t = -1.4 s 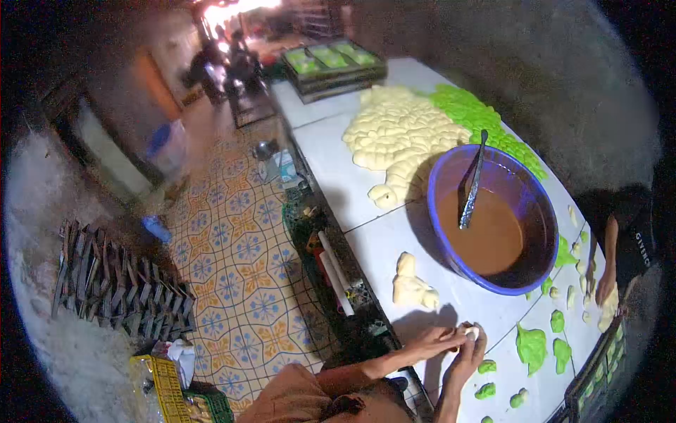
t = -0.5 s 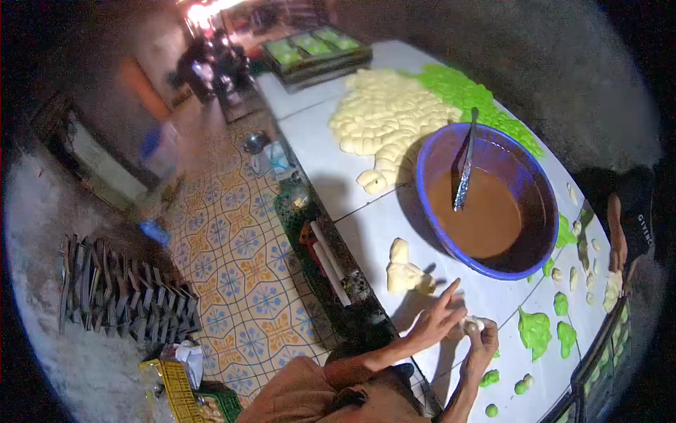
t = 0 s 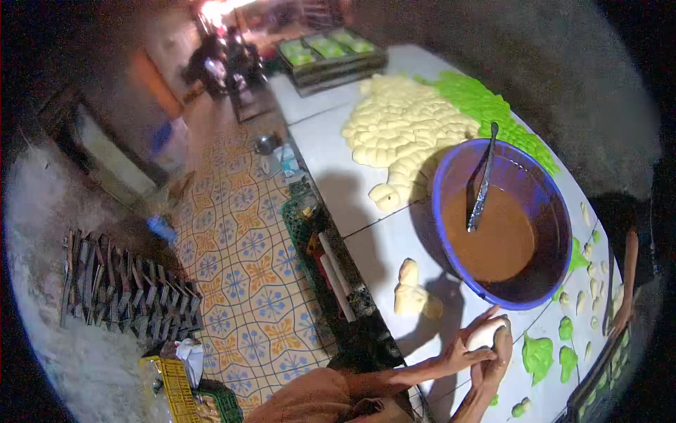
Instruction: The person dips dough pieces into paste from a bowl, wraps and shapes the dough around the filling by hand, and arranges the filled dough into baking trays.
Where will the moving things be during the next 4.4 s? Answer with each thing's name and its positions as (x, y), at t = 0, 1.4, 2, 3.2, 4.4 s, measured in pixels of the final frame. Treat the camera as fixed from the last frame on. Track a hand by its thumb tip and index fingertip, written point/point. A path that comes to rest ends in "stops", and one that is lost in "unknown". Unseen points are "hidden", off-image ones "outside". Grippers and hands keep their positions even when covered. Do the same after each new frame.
white dough piece: (484, 334) (516, 286) (522, 353) (522, 391) (539, 396)
white dough ball: (526, 403) (526, 403) (526, 403) (526, 403) (542, 387)
green dough ball: (518, 410) (518, 410) (518, 410) (518, 410) (538, 393)
left hand: (493, 359)/(492, 308) (492, 305)/(499, 300) (519, 352)/(518, 346) (523, 386)/(521, 386) (531, 364)/(535, 356)
right hand: (504, 329)/(496, 320) (523, 269)/(518, 265) (514, 362)/(527, 352) (524, 394)/(531, 390) (548, 393)/(546, 393)

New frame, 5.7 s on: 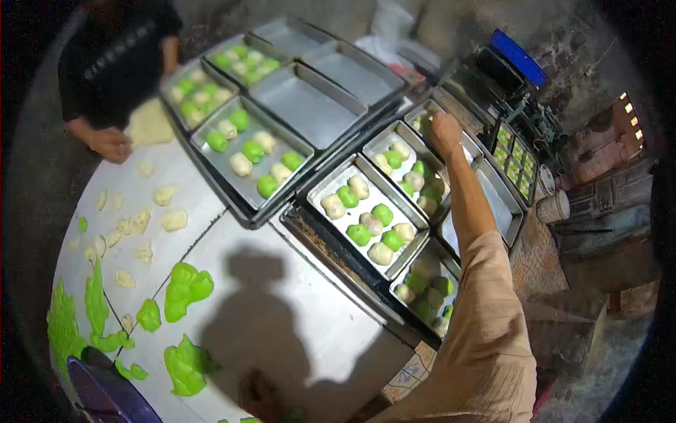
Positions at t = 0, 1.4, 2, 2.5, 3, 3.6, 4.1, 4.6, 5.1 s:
left hand: (254, 378)/(254, 373) outside outside outside outside outside outside outside outside
right hand: (431, 120)/(434, 121) outside outside outside outside outside outside outside unknown

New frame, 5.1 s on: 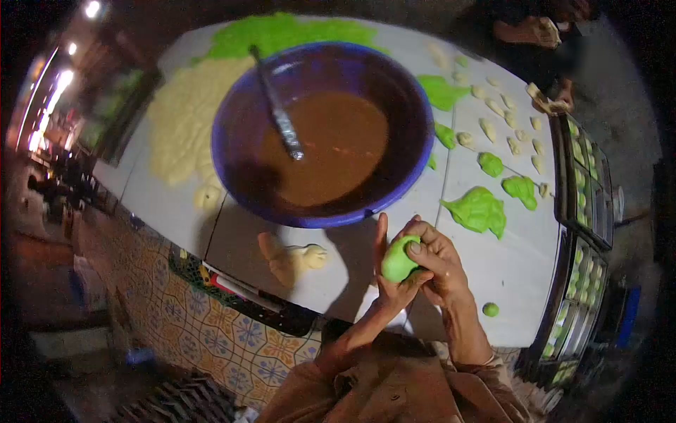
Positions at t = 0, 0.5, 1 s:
green dough piece: (400, 259) (385, 239) (368, 218)
left hand: (436, 267)/(398, 220) (316, 277)/(315, 263) (348, 249)/(369, 232)
right hand: (411, 247)/(402, 239) (342, 200)/(329, 192) (363, 190)/(355, 188)

